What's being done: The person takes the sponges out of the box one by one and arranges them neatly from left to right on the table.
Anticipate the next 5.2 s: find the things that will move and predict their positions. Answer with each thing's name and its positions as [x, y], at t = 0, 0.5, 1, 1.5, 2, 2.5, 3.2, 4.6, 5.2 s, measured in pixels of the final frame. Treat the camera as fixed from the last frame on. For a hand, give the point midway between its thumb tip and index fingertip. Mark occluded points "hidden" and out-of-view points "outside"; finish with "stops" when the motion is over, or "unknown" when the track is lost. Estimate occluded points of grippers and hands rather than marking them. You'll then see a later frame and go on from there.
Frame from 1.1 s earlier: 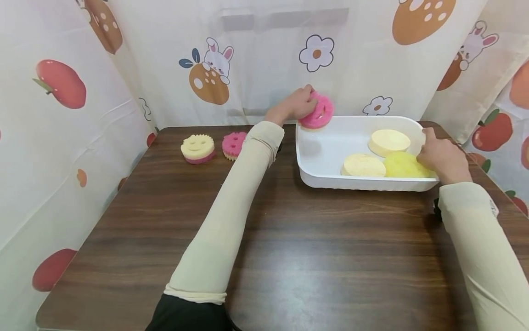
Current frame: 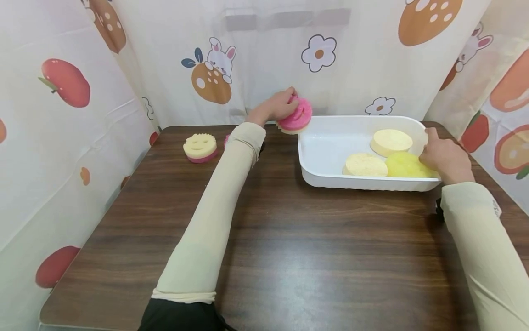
pink smiley sponge: [294, 115] [287, 120] [282, 125] [281, 131] [281, 137] [280, 141] [279, 143] stops
left hand: [298, 98] [290, 104] [284, 110] [282, 118] [280, 123] [280, 129] [279, 130] [284, 120] [296, 114]

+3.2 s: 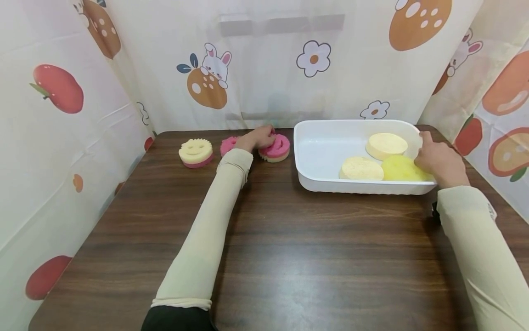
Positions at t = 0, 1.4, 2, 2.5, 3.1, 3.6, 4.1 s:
left hand: [275, 134] [280, 124] [292, 118] [309, 120] [328, 129] [337, 135] [345, 139]

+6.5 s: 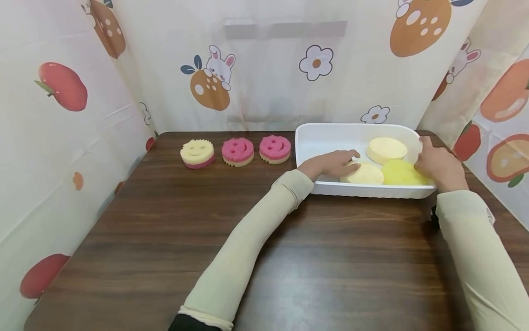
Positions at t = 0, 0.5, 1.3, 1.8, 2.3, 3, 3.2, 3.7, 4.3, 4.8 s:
pale yellow round sponge: [362, 174] [362, 173] [361, 172] [360, 171] [361, 171] [360, 170] [360, 170] [359, 169] [358, 164] [355, 161]
left hand: [362, 161] [362, 162] [361, 162] [360, 159] [362, 161] [364, 160] [364, 160] [364, 158] [362, 147] [360, 143]

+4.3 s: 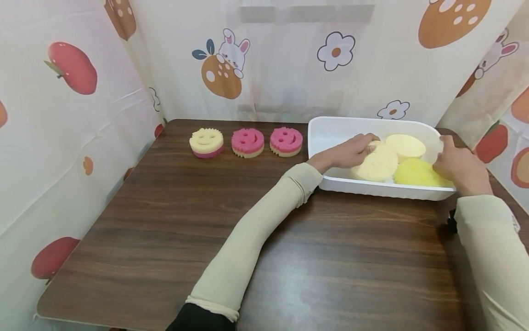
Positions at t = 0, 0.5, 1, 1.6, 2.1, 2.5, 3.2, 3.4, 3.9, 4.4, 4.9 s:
pale yellow round sponge: [374, 162] [372, 159] [364, 155] [354, 149] [351, 144] [342, 140] [331, 140] [325, 139] [314, 139] [302, 138] [286, 144]
left hand: [380, 145] [378, 140] [370, 136] [360, 129] [356, 125] [345, 122] [335, 120] [329, 119] [317, 119] [306, 119] [289, 126]

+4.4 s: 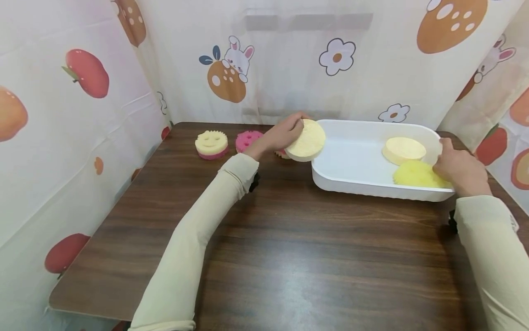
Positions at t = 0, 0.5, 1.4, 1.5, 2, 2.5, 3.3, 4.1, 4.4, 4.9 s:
pale yellow round sponge: [304, 140] [289, 146] [265, 153] [263, 153] [255, 155] [246, 157] [228, 161] [213, 160] [208, 163] [202, 167]
left hand: [308, 122] [292, 128] [268, 136] [265, 136] [258, 137] [247, 140] [228, 143] [212, 142] [206, 145] [200, 149]

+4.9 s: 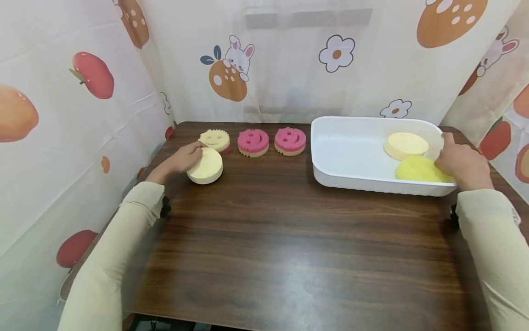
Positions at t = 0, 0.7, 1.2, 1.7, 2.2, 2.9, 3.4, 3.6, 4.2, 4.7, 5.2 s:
left hand: [203, 147] [200, 150] [199, 152] [201, 154] [202, 153] [197, 147] [200, 140] [203, 137] [214, 132] [223, 125] [234, 122]

